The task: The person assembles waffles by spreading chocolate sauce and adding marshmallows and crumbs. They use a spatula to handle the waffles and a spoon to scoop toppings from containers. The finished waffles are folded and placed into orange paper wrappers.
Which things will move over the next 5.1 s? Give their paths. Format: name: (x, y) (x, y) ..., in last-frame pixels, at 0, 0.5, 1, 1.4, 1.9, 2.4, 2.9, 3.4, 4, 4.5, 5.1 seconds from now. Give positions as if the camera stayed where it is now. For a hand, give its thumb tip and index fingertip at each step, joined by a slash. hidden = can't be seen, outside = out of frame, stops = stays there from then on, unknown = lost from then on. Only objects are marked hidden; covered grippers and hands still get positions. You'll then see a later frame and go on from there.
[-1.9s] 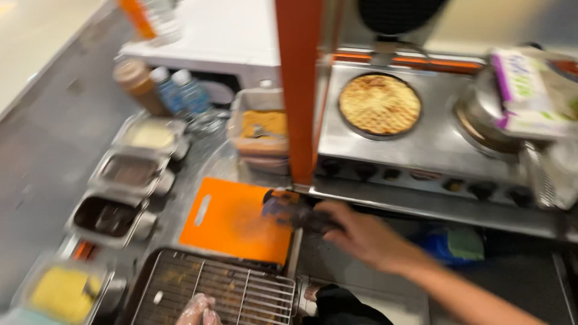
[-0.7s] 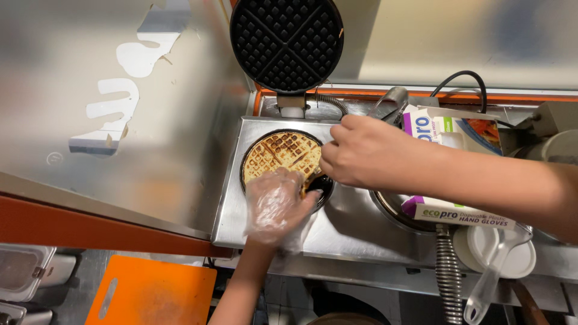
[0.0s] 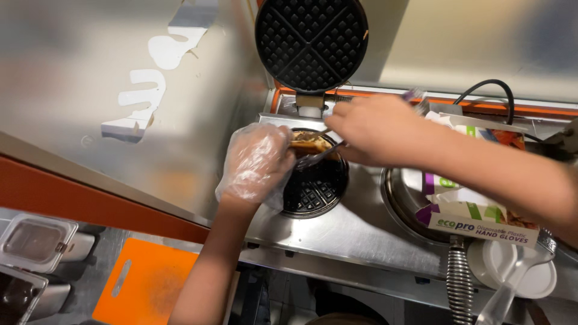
round waffle: (305, 143) (254, 106) outside outside outside outside outside outside outside outside outside
metal tongs: (330, 149) (305, 137) outside outside outside outside outside outside outside outside outside
left hand: (290, 149)/(285, 141) (185, 274)/(232, 246) outside outside outside outside outside outside outside outside outside
right hand: (342, 150)/(342, 130) (336, 156)/(334, 144) outside outside outside outside outside outside outside outside outside

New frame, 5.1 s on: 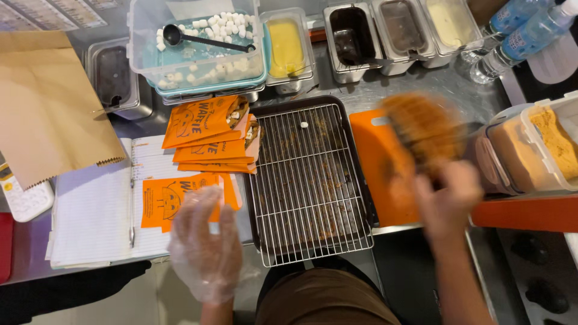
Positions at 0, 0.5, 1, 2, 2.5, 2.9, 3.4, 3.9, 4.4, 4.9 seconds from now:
round waffle: (423, 128) (432, 134) (453, 128) (493, 127) (333, 192) (358, 180) (355, 176) (379, 161) (397, 156) (442, 148)
metal tongs: (424, 162) (423, 164) (440, 154) (473, 172) (366, 213) (392, 188) (390, 192) (416, 185) (421, 180) (453, 177)
left hand: (229, 201)/(220, 190) (200, 204)/(191, 195) (217, 196)/(213, 189) (255, 188)/(255, 181) (314, 181)/(318, 176) (302, 193)/(297, 176) (191, 201)/(185, 189) (170, 207)/(163, 197) (203, 202)/(203, 191) (245, 187)/(247, 176)
right hand: (414, 177)/(418, 173) (413, 182)/(422, 176) (430, 175)/(439, 170) (454, 173)/(466, 169) (373, 225)/(372, 201) (401, 196)/(407, 177) (393, 196)/(402, 191) (406, 194)/(415, 189) (415, 187)/(430, 184) (435, 182)/(451, 178)

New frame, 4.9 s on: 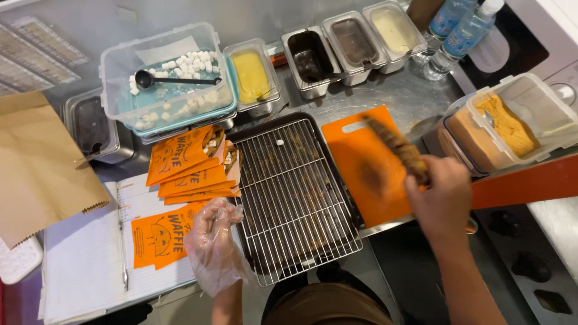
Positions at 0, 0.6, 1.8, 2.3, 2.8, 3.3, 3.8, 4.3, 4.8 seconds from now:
round waffle: (396, 147) (306, 188) (286, 186) (290, 174) (316, 109) (316, 108) (285, 195) (286, 214) (286, 214)
metal tongs: (418, 172) (342, 203) (379, 159) stops
metal spreading spatula: (332, 78) (332, 78) hidden (330, 72) (340, 54) (343, 91) (350, 192) (327, 200) (325, 207)
left hand: (222, 212)/(224, 202) (281, 188)/(284, 178) (272, 189)/(263, 181) (265, 174)/(271, 168) (282, 102)/(306, 91) (281, 138)/(289, 99) (273, 195)/(257, 171) (269, 211)/(264, 189) (265, 199)/(265, 182)
right hand: (399, 180)/(412, 173) (346, 208)/(343, 204) (325, 68)/(326, 67) (349, 58)/(346, 58) (371, 52)/(364, 54) (376, 93)/(368, 87) (375, 205)/(365, 191) (352, 218)/(342, 203) (353, 226)/(340, 210)

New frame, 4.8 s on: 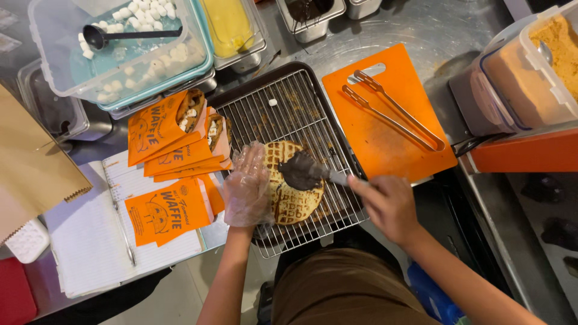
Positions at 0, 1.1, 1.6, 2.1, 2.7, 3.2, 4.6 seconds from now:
metal spreading spatula: (331, 175) (338, 187) (320, 196) (351, 205) (328, 224) (331, 211) (334, 4)
black plastic scoop: (126, 36) (126, 36) (126, 36) (126, 36) (126, 36) (126, 36) (88, 30)
left hand: (263, 167)/(261, 146) (260, 171)/(259, 149) (257, 169)/(258, 144) (258, 169)/(253, 142) (261, 168)/(256, 148) (258, 170)/(259, 152) (74, 108)/(81, 86)
right hand: (363, 193)/(348, 178) (369, 210)/(354, 196) (343, 211)/(329, 196) (381, 228)/(366, 210) (358, 238)/(343, 223) (369, 230)/(350, 211) (131, 18)/(125, 15)

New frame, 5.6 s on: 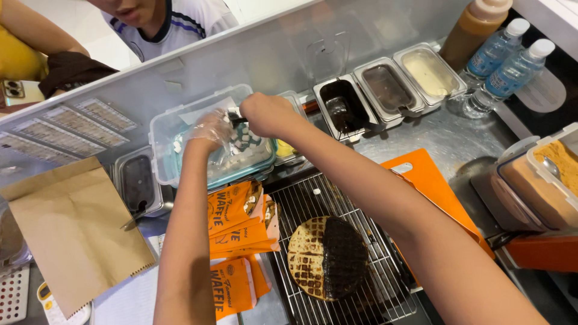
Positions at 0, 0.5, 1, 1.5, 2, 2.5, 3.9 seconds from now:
black plastic scoop: (238, 119) (240, 126) (369, 246) (373, 246) (367, 244) (369, 245) (356, 229)
left hand: (230, 129)/(225, 122) (217, 120)/(218, 118) (334, 241)/(339, 219) (340, 256)/(335, 235) (332, 250)/(330, 238) (337, 227)/(336, 230) (251, 136)/(250, 135)
right hand: (260, 120)/(254, 120) (256, 130)/(244, 129) (385, 257)/(372, 242) (395, 269)/(388, 256) (390, 265)/(384, 254) (394, 269)/(387, 255) (377, 251)/(371, 238)

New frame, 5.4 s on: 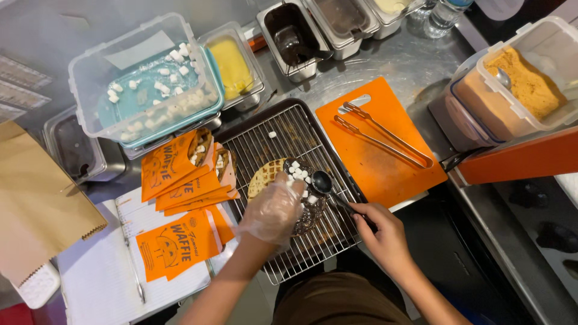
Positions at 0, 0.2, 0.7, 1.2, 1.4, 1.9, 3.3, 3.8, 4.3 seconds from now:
black plastic scoop: (335, 195) (332, 200) (324, 207) (328, 200) (324, 201) (320, 204) (327, 193) (334, 193) (341, 188)
handful of mini marshmallows: (305, 196) (306, 197) (297, 197) (297, 206) stops
left hand: (289, 211)/(296, 190) (300, 203)/(300, 189) (305, 206)/(293, 188) (274, 204)/(278, 189) (285, 201)/(285, 196) (284, 214)/(280, 219) (176, 94)/(175, 103) (199, 77)/(196, 70) (181, 59)/(185, 67)
right hand: (356, 217)/(352, 204) (354, 222)/(351, 209) (351, 230)/(346, 217) (352, 225)/(346, 210) (349, 227)/(342, 212) (349, 229)/(340, 212) (353, 216)/(349, 202) (358, 216)/(354, 202) (364, 213)/(361, 200)

